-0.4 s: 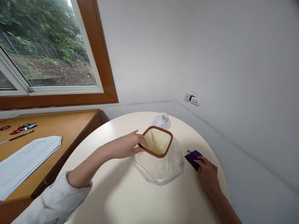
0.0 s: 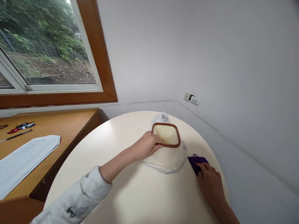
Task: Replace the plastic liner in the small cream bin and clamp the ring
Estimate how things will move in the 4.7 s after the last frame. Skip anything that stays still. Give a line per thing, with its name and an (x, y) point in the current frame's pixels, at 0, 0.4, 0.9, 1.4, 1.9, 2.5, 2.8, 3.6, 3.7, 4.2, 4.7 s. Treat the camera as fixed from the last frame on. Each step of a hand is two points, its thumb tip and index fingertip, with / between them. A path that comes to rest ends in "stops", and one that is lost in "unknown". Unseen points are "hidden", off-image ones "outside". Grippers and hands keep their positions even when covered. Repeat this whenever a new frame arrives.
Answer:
small cream bin with clear liner and brown ring: (165, 147) (175, 141) (186, 137) stops
folded purple plastic bags: (199, 166) (200, 167) (200, 170) (200, 170) (200, 169) (201, 174) stops
left hand: (163, 145)/(166, 148) (187, 140)/(183, 143) (199, 135)/(195, 134) (189, 130)/(189, 127) (124, 159)/(128, 152) (129, 185)/(132, 165) (131, 181)/(132, 162) unknown
right hand: (203, 171)/(197, 164) (201, 170)/(197, 164) (202, 170)/(198, 166) (202, 170)/(197, 166) (202, 170)/(200, 164) (148, 178)/(145, 160) (147, 176)/(143, 160) unknown

